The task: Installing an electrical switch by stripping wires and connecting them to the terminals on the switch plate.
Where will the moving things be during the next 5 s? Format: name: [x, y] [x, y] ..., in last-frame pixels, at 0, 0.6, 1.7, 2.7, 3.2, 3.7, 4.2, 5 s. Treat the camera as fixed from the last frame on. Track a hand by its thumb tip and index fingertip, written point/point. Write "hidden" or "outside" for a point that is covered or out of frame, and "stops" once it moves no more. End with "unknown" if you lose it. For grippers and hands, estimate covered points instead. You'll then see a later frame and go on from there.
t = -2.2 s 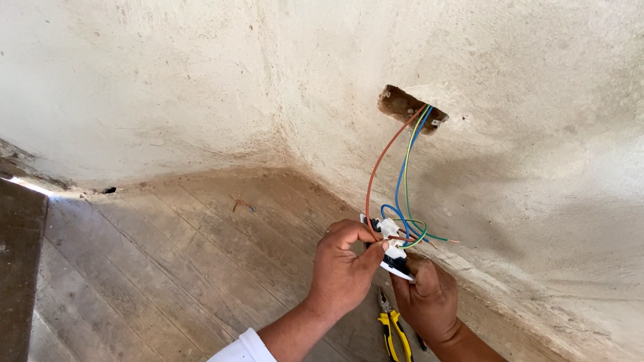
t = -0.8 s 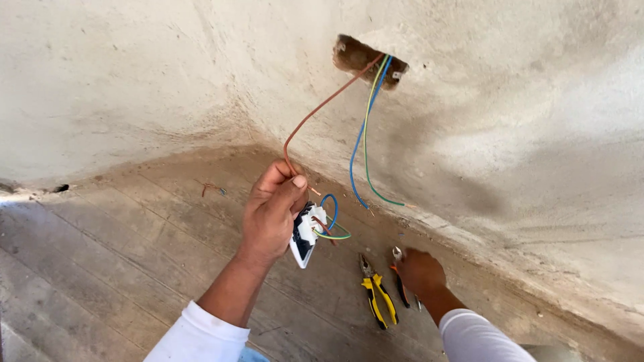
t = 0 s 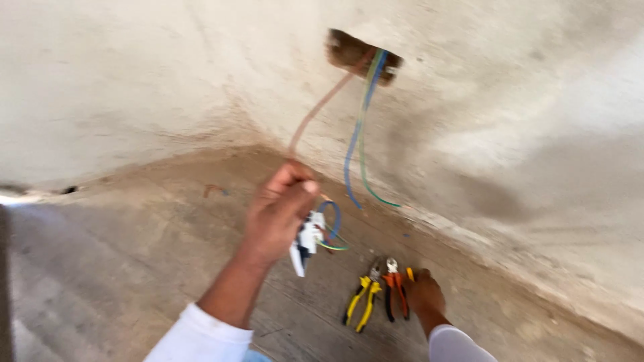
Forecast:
white switch plate with short jumper wires: [307, 239] [302, 250] [302, 258] [305, 266] [305, 269] [302, 271] [303, 279] [307, 266]
yellow-handled screwdriver: [411, 275] [401, 273] [370, 261] [371, 256] [373, 256] [366, 261] [368, 268] [364, 266]
long brown wire: [310, 116] [314, 123] [317, 127] [330, 131] [333, 133] [332, 135] [338, 139] [328, 136]
left hand: [312, 190]/[312, 185] [306, 194]/[308, 194] [309, 208]/[314, 206] [337, 225]/[337, 226] [339, 229]/[338, 228] [338, 231]/[337, 230] [342, 240]/[342, 238] [331, 227]/[326, 226]
right hand: [406, 276]/[419, 278] [406, 279]/[408, 259] [376, 271]/[378, 260] [385, 266]/[371, 264] [383, 270]/[376, 261] [372, 271]/[371, 258] [378, 274]/[367, 280] [377, 274]/[376, 288]

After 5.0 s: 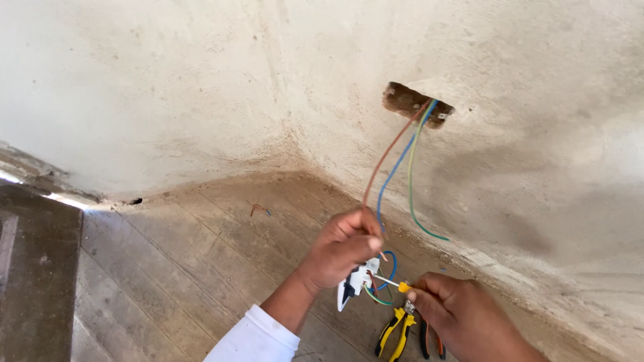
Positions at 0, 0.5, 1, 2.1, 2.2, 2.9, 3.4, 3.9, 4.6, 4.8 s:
white switch plate with short jumper wires: [356, 281] [355, 274] [372, 270] [370, 291] [368, 294] [342, 285] [354, 284] [355, 283] [343, 286] [345, 286]
yellow-handled screwdriver: [404, 288] [440, 285] [431, 292] [422, 289] [418, 288] [453, 314] [416, 300] [414, 297] [404, 304] [403, 303]
long brown wire: [381, 163] [369, 156] [369, 154] [393, 169] [393, 170] [367, 154] [373, 152] [373, 151] [381, 155] [381, 156]
left hand: [380, 245]/[375, 245] [331, 216]/[335, 220] [332, 213]/[332, 222] [383, 241]/[388, 239] [385, 241]/[390, 242] [349, 210]/[351, 213] [358, 212]/[360, 213] stops
right hand: [417, 297]/[415, 312] [422, 303]/[424, 294] [402, 290]/[393, 292] [399, 291]/[387, 269] [393, 294]/[381, 268] [475, 331]/[461, 324] [428, 315]/[412, 300] [424, 305]/[410, 301] [416, 317]/[405, 303] [415, 316]/[406, 306]

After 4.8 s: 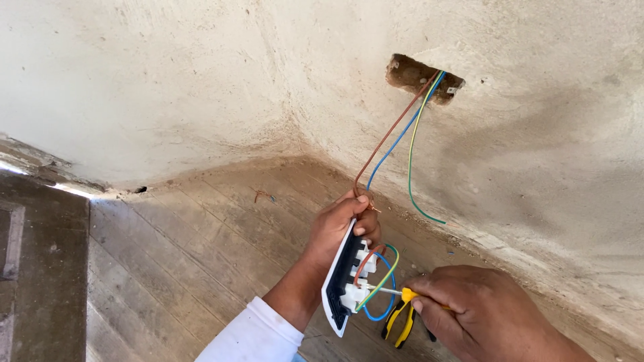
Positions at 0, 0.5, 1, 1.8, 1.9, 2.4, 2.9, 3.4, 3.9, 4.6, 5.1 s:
white switch plate with short jumper wires: [347, 277] [357, 276] [363, 275] [366, 276] [367, 276] [370, 279] [364, 276] [373, 290] [368, 309] [382, 296] [379, 304]
yellow-handled screwdriver: [408, 295] [414, 286] [422, 282] [425, 280] [424, 281] [428, 283] [527, 307] [470, 284] outside [415, 321] [413, 326]
long brown wire: [383, 141] [383, 134] [378, 134] [380, 132] [380, 133] [380, 136] [384, 132] [391, 136] [402, 149] [416, 152] [382, 137]
left hand: [362, 202]/[365, 203] [361, 201]/[365, 203] [363, 199]/[364, 200] [362, 200]/[364, 203] [362, 201]/[364, 204] [363, 203]/[365, 205] [367, 203]/[368, 206] [385, 199]/[389, 204] [394, 214]/[395, 224] [396, 221]/[399, 226] [369, 211]/[376, 217]
right hand: [420, 307]/[410, 297] [424, 299]/[409, 279] [431, 298]/[421, 277] [433, 295]/[426, 274] [431, 294]/[425, 273] [434, 301]/[431, 286] [517, 322]/[517, 320] [449, 291]/[438, 294] outside/[413, 326] [392, 299]/[395, 269] [389, 308]/[396, 276]

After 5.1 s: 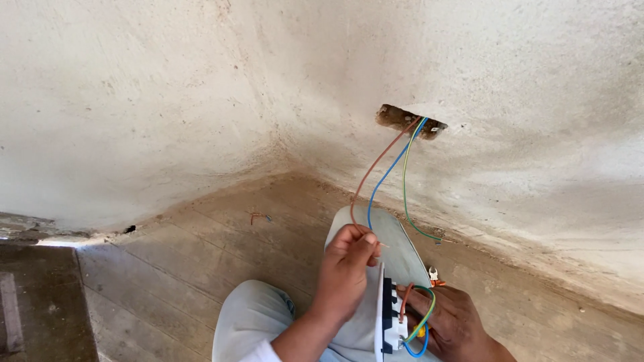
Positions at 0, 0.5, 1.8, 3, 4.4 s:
white switch plate with short jumper wires: [390, 317] [371, 286] [377, 296] [369, 292] [379, 275]
yellow-handled screwdriver: [421, 332] [403, 303] [410, 311] [404, 306] [407, 286]
long brown wire: [371, 169] [360, 175] [389, 185] [385, 186] [380, 183]
left hand: [369, 239]/[376, 241] [354, 251]/[358, 249] [389, 283]/[389, 285] [380, 281]/[382, 280] [380, 271]/[382, 271]
right hand: [398, 318]/[401, 293] [389, 302]/[390, 272] [406, 309]/[403, 283] [400, 300]/[397, 277] [400, 283]/[395, 256]

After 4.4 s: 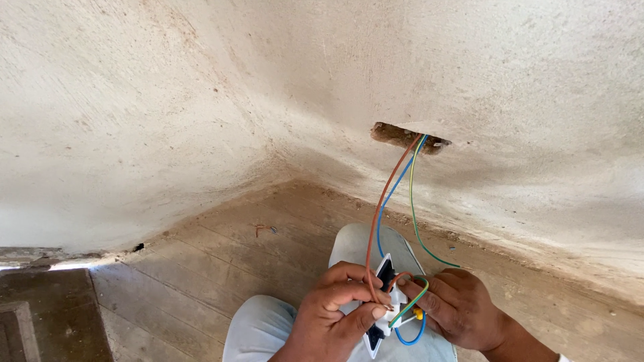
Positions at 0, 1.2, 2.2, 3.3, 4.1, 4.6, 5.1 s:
white switch plate with short jumper wires: [383, 307] [403, 328] [418, 320] [419, 321] [423, 314] [407, 307] [399, 297]
yellow-handled screwdriver: [417, 314] [528, 335] [456, 357] [459, 357] [454, 360] hidden hidden
long brown wire: [379, 206] [375, 207] [379, 209] [382, 208] [391, 206] [395, 207] [389, 205]
left hand: [383, 310]/[386, 308] [408, 309]/[404, 306] [404, 311]/[397, 313] [402, 307]/[400, 299] [399, 311]/[397, 308] [400, 314]/[401, 305] [398, 312]/[397, 302]
right hand: [409, 308]/[401, 280] [502, 352]/[505, 326] [430, 348]/[441, 338] [432, 346]/[446, 337] [434, 347]/[433, 339] [417, 347]/[420, 339] [401, 339]/[408, 344]

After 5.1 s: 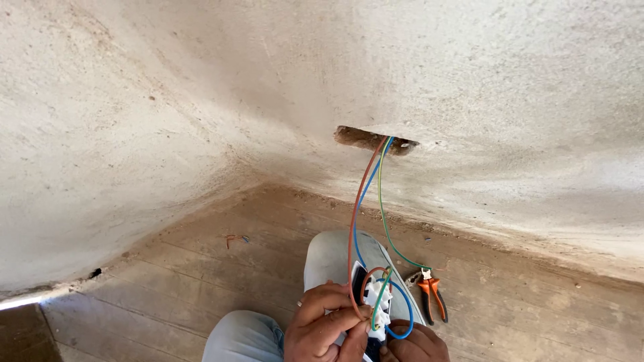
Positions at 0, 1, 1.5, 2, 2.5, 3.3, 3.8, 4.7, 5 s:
white switch plate with short jumper wires: [373, 304] [369, 304] [367, 303] [365, 304] [362, 305] [359, 306] [359, 309] [365, 312] [365, 313]
long brown wire: [355, 213] [350, 211] [350, 214] [349, 214] [339, 215] [343, 216] [345, 218] [348, 222] [349, 222]
left hand: [370, 324]/[368, 316] [359, 321]/[357, 321] [363, 322]/[360, 322] [362, 327]/[361, 318] [346, 314]/[346, 319] [350, 321]/[350, 316] [348, 323]/[351, 318] [350, 325]/[353, 318] [347, 329]/[351, 322]
right hand: [380, 343]/[387, 347] [372, 345]/[382, 345] [368, 343]/[378, 341] [366, 345]/[374, 342] [362, 344]/[369, 346] [355, 349]/[363, 351] [351, 350]/[360, 355] [357, 356]/[369, 358] [358, 355]/[373, 360]

